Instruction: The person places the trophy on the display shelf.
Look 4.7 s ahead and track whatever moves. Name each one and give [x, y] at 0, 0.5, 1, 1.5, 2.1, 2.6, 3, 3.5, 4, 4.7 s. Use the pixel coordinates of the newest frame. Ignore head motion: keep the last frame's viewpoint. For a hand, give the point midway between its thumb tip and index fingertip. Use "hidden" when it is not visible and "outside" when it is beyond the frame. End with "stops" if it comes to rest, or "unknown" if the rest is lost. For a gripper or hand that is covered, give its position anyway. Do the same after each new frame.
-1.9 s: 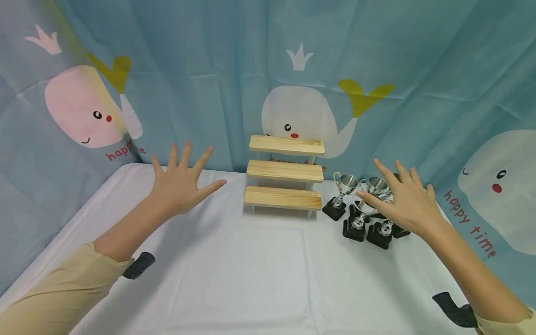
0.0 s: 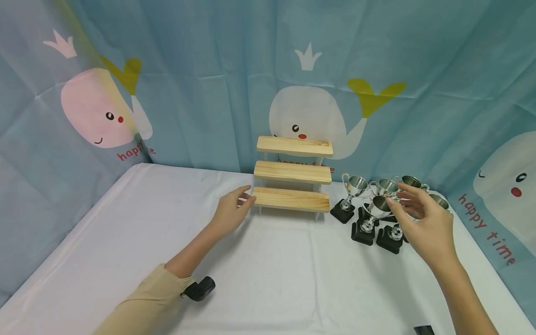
small silver trophy with black base: [371, 220] [371, 220] [369, 221] [367, 221] [365, 218] [360, 212] [353, 203] [342, 187] [331, 166] [310, 142]
right hand: [392, 193] [390, 199] [376, 205] [369, 206] [369, 205] [365, 198] [358, 188] [345, 168] [333, 144] [310, 120]

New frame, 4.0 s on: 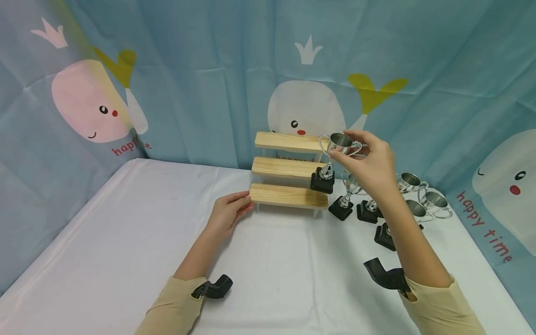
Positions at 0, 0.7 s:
small silver trophy with black base: [331, 164] [309, 139]
right hand: [333, 141] [310, 116]

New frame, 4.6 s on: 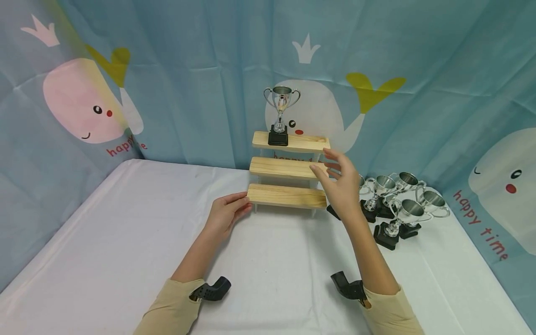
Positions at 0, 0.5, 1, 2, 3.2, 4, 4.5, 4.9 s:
small silver trophy with black base: [346, 195] [346, 195] [346, 195] [347, 195] [348, 195] [351, 188] [352, 171] [351, 161]
right hand: [313, 157] [328, 166] [340, 167] [347, 174] [347, 179] [352, 169] [355, 151] [353, 139]

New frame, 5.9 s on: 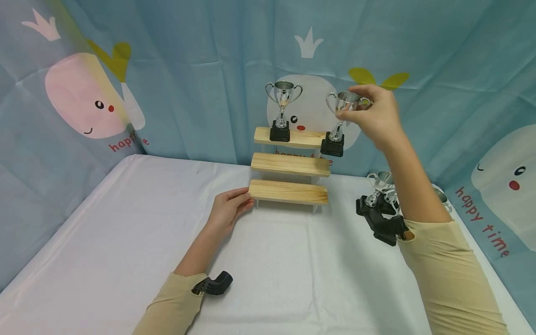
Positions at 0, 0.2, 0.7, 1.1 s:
small silver trophy with black base: [339, 126] [335, 120] [324, 116] [318, 113]
right hand: [339, 99] [334, 94] [323, 91] [316, 89]

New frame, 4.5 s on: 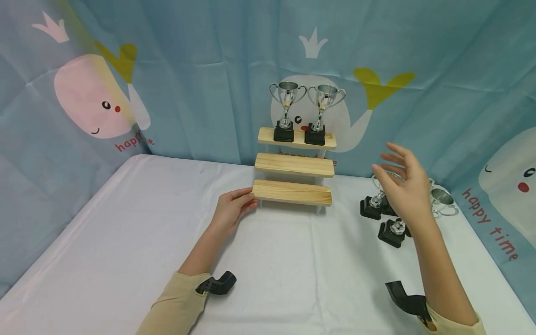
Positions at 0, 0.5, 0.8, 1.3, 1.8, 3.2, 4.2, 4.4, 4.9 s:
small silver trophy with black base: [402, 222] [402, 222] [402, 222] [402, 222] [402, 222] [405, 220] [392, 214] [390, 209] [384, 194]
right hand: [377, 153] [395, 169] [407, 177] [420, 187] [416, 200] [411, 205] [398, 199] [394, 192] [387, 176]

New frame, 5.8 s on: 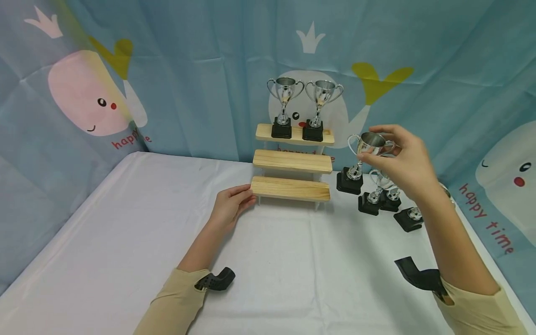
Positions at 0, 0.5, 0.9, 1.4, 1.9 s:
small silver trophy with black base: [360, 164] [340, 151] [323, 143] [306, 140] [289, 136]
right hand: [360, 141] [338, 128] [321, 120] [302, 115] [284, 113]

